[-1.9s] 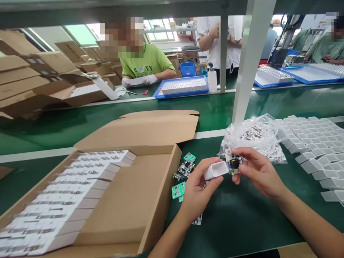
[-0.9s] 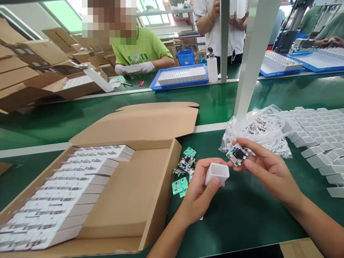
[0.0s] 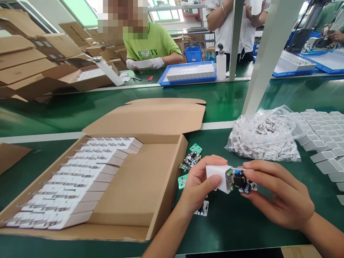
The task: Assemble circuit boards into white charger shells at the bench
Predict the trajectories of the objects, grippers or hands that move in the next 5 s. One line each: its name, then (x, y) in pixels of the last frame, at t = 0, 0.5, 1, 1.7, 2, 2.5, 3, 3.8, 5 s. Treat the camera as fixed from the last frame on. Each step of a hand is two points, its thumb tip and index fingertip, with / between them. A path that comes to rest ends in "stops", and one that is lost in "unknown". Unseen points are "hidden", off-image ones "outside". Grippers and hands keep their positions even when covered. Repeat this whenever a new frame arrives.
white charger shell: (218, 178) (220, 180) (220, 180) (220, 180) (221, 178) (231, 180) (225, 161) (246, 185) (236, 174)
charger circuit board: (241, 181) (242, 185) (242, 184) (242, 183) (239, 180) (233, 177) (226, 156) hidden hidden
left hand: (218, 179)/(224, 165) (219, 182)/(224, 168) (221, 183)/(226, 168) (220, 182)/(226, 168) (221, 179)/(226, 165) (228, 179)/(229, 176) (234, 165)/(228, 158) (253, 199)/(250, 175) (235, 177)/(239, 166)
right hand: (250, 187)/(241, 177) (251, 190)/(240, 182) (250, 190)/(240, 185) (248, 189)/(242, 182) (240, 189)/(233, 175) (234, 189)/(230, 180) (265, 138)/(262, 129) unknown

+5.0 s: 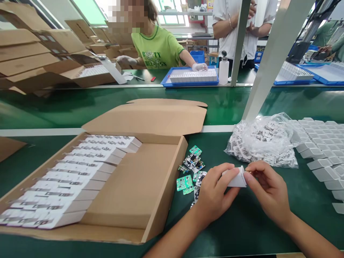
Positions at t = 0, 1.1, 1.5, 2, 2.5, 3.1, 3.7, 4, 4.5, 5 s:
white charger shell: (235, 178) (232, 178) (233, 181) (226, 176) (235, 187) (233, 188) (230, 189) (123, 158) (126, 154) (129, 150)
white plug cap with prongs: (243, 174) (243, 177) (243, 173) (230, 165) (239, 175) (235, 178) hidden hidden hidden hidden
left hand: (235, 181)/(240, 170) (231, 181)/(241, 173) (239, 182)/(239, 168) (240, 185)/(229, 164) (242, 201)/(240, 173) (243, 195)/(238, 179) (236, 200)/(227, 172) (128, 161)/(128, 157) unknown
right hand: (246, 175)/(246, 177) (244, 177)/(244, 180) (241, 180)/(239, 163) (236, 189)/(233, 169) (243, 192)/(241, 181) (244, 190)/(237, 184) (236, 200)/(227, 184) (245, 197)/(251, 172) (319, 163)/(321, 153) (315, 180)/(312, 185)

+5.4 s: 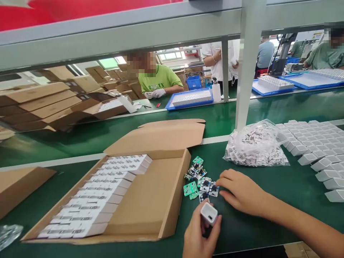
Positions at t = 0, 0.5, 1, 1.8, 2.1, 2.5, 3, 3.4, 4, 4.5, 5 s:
white charger shell: (209, 214) (202, 171) (227, 169) (225, 162) (229, 167) (226, 165) (227, 166) stops
charger circuit board: (214, 189) (224, 195) (251, 167) (253, 165) (247, 170) (242, 171) (242, 171) (244, 174) (248, 176) (244, 174) (244, 176)
left hand: (218, 216)/(210, 202) (210, 174)/(203, 161) (234, 177)/(228, 155) (224, 172)/(227, 150) (227, 175)/(230, 154) (223, 173)/(228, 154) (224, 173)/(229, 154) stops
right hand: (222, 197)/(216, 195) (226, 203)/(218, 193) (244, 155)/(243, 148) (246, 169)/(249, 152) (244, 174)/(242, 158) (249, 173)/(238, 157) (249, 173)/(237, 157) (249, 174)/(238, 161) (252, 175)/(243, 168) (249, 174)/(241, 167) (250, 175)/(240, 170)

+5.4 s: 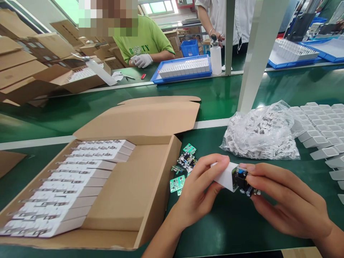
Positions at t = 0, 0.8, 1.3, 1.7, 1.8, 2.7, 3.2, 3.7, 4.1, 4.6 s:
white charger shell: (227, 176) (225, 173) (218, 169) (222, 177) (223, 178) (224, 177) (224, 177) (223, 176) (224, 171) (233, 178)
charger circuit board: (246, 181) (241, 177) (255, 184) (246, 186) (246, 184) (245, 181) (245, 180) (244, 179) (231, 170) (234, 171)
left hand: (221, 180)/(231, 161) (222, 179)/(233, 159) (215, 177)/(221, 155) (218, 183)/(225, 164) (219, 185)/(224, 166) (221, 185)/(228, 165) (222, 185)/(229, 166) (222, 185)/(228, 165) (229, 185)/(230, 160) (233, 185)/(236, 165)
right hand: (258, 191)/(244, 185) (250, 184)/(237, 173) (266, 189)/(251, 178) (262, 192)/(246, 188) (261, 191)/(245, 188) (258, 188)/(244, 180) (257, 188)/(244, 180) (256, 188)/(244, 180) (228, 196)/(227, 170) (235, 192)/(235, 173)

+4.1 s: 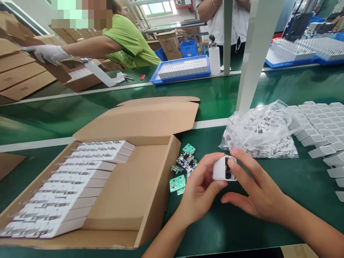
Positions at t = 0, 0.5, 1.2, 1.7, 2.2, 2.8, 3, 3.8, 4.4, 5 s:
white charger shell: (223, 169) (229, 176) (223, 162) (226, 161) (224, 161) (227, 182) (227, 181) (224, 180) (227, 178) (116, 174)
charger circuit board: (230, 168) (232, 169) (224, 158) (228, 158) (225, 158) hidden hidden hidden hidden hidden
white plug cap with prongs: hidden hidden hidden hidden (264, 123) (235, 183) (234, 183) (235, 179) (220, 171) hidden
left hand: (227, 183)/(228, 159) (231, 184)/(234, 164) (224, 171)/(222, 155) (227, 170)/(225, 155) (227, 172)/(224, 154) (218, 180)/(239, 171) (220, 182)/(241, 172) (220, 182)/(238, 168) (222, 193)/(232, 159) (120, 179)/(117, 173)
right hand: (226, 194)/(225, 168) (233, 189)/(233, 172) (261, 123)/(261, 124) (260, 122)/(262, 123) (262, 123)/(262, 125) (242, 179)/(234, 185) (243, 180)/(234, 185) (242, 179)/(230, 185) (223, 200)/(216, 172) (233, 219)/(227, 187)

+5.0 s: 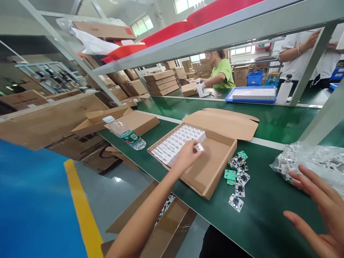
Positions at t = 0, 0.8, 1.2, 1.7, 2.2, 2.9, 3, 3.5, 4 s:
white charger shell: hidden hidden outside (245, 225) (266, 201) (286, 185) (281, 181) (280, 185) (280, 186)
charger circuit board: (243, 178) (243, 178) (243, 178) (243, 178) (262, 179) (321, 185) (320, 183) (308, 197) (306, 195)
right hand: (287, 212)/(295, 180) outside outside (260, 197)/(253, 194) (260, 186)/(261, 180) (322, 192)/(316, 173) (325, 197)/(319, 171) (310, 214)/(320, 192) (307, 209)/(312, 191)

